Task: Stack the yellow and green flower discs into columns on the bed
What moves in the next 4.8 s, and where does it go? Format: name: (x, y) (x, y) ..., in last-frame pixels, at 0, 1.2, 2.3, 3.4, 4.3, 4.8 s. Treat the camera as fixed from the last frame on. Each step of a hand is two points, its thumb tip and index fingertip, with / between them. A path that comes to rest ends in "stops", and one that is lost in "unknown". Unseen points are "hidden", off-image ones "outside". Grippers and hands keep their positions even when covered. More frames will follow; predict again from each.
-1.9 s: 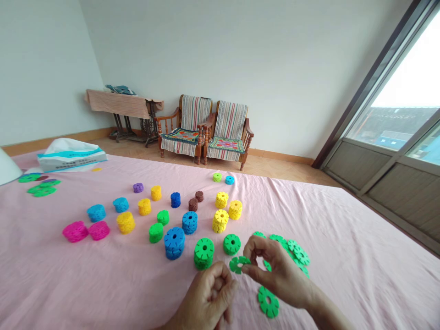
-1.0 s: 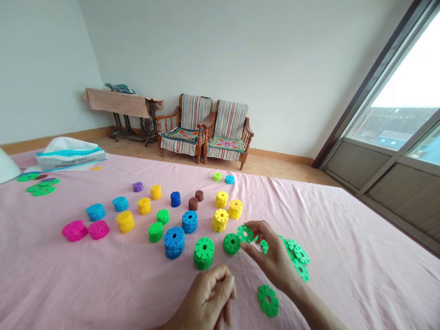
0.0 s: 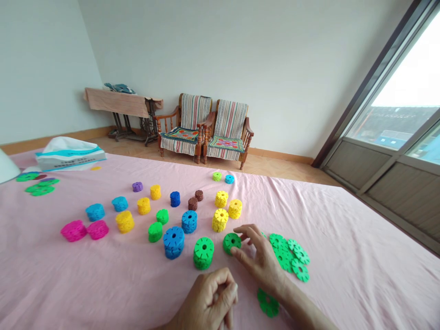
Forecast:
green flower disc: (268, 303) (268, 303) (268, 303) (271, 303) (233, 232) (233, 239)
left hand: (242, 282)/(233, 305) (232, 312)/(235, 329) (230, 308)/(237, 321) (276, 326)/(271, 300) (234, 242)/(240, 230) (231, 245)/(236, 236)
right hand: (234, 248)/(234, 234) (252, 252)/(244, 261) (298, 221)/(288, 220) (290, 225)/(282, 223) stops

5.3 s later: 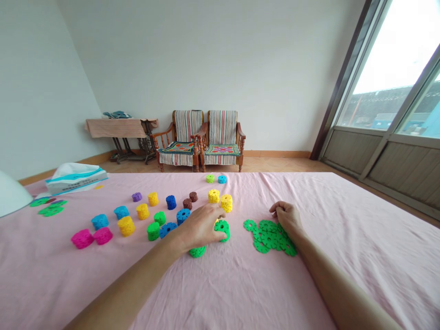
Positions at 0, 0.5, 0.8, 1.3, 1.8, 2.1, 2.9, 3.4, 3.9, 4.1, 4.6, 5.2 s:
green flower disc: (250, 225) (250, 225) (250, 225) (251, 226) (238, 252) (223, 255) (233, 219) (221, 227) stops
green flower disc: hidden hidden hidden hidden hidden hidden hidden hidden hidden (262, 238) (264, 240) (233, 260)
left hand: (223, 234)/(227, 223) (222, 236)/(228, 222) (225, 234)/(228, 216) (225, 252)/(226, 262) (238, 267)/(234, 266) (228, 248)/(230, 264) (242, 269)/(231, 292) (242, 283)/(233, 296) (243, 283)/(232, 296) (242, 281)/(233, 295) (240, 281)/(233, 295) (234, 259)/(232, 271)
right hand: (278, 212)/(271, 212) (277, 210)/(270, 211) (257, 223)/(253, 216) (254, 232)/(250, 222) (237, 249)/(240, 242) (224, 260)/(221, 248) (229, 225)/(230, 215) (218, 234)/(219, 220) (224, 227)/(224, 216) (247, 220)/(245, 220) (274, 249)/(263, 238) (235, 253)/(238, 252)

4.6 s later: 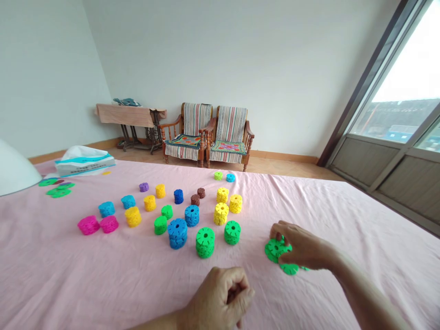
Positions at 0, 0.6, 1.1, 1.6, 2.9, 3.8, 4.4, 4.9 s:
green flower disc: (276, 247) (249, 268) (242, 259) (233, 227) (231, 229) hidden hidden hidden
green flower disc: hidden hidden hidden (292, 238) (283, 231) (234, 225) stops
left hand: (254, 292)/(245, 305) (249, 266)/(243, 277) (239, 251)/(238, 269) (248, 262)/(238, 280) (247, 265)/(241, 283) stops
right hand: (286, 258)/(274, 244) (249, 260)/(252, 259) (245, 275)/(233, 251) (229, 233)/(232, 220) (282, 236)/(282, 231) (235, 232)/(238, 222) (234, 235)/(235, 223) (289, 240)/(280, 232)

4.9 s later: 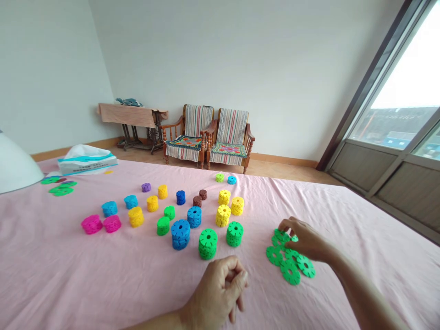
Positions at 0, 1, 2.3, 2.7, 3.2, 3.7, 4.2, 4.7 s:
green flower disc: (283, 236) (258, 260) (240, 226) (235, 228) stops
left hand: (253, 269)/(243, 286) (248, 263)/(243, 265) (251, 270)/(242, 288) stops
right hand: (289, 243)/(281, 235) (257, 254)/(262, 253) (237, 232)/(239, 220) (232, 235)/(234, 223) (267, 221)/(268, 225) (298, 244)/(301, 241) (276, 243)/(269, 233) (276, 241)/(275, 238)

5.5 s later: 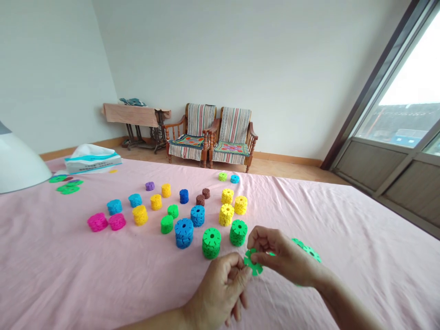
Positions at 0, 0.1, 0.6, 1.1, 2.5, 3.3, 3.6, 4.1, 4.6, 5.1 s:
green flower disc: (254, 261) (252, 263) (256, 235) (240, 225) (239, 226) (239, 226) (239, 226) hidden hidden hidden
green flower disc: hidden hidden hidden hidden (280, 256) (248, 255) (252, 233) (240, 226) stops
left hand: (253, 264)/(247, 278) (253, 263)/(247, 278) (249, 255)/(246, 274) (252, 261)/(246, 280) (254, 263)/(247, 278) (249, 255)/(246, 274) (244, 251)/(244, 270) (247, 256)/(246, 277) (251, 261)/(245, 280) (262, 286)/(251, 299)
right hand: (250, 258)/(252, 256) (249, 265)/(249, 257) (251, 246)/(248, 230) (236, 231)/(239, 220) (285, 258)/(281, 250) (251, 276)/(240, 246) (249, 245)/(246, 226) (237, 235)/(238, 219) (257, 220)/(254, 214) (302, 282)/(305, 245)

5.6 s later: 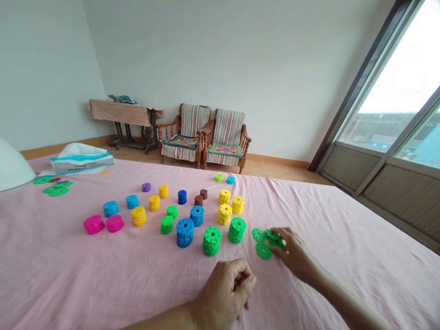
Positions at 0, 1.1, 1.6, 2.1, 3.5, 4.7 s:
green flower disc: (274, 237) (260, 227) (250, 213) (239, 221) stops
green flower disc: (258, 235) (251, 233) (251, 233) (251, 233) (251, 240) (243, 242)
left hand: (254, 277)/(250, 290) (254, 282)/(250, 291) (255, 281)/(250, 290) (255, 282)/(250, 289) (253, 260)/(249, 277) (240, 244)/(242, 259)
right hand: (273, 245)/(269, 233) (259, 232)/(258, 225) (249, 220)/(251, 212) (239, 228)/(241, 219) (253, 239)/(255, 243) (241, 251)/(237, 233)

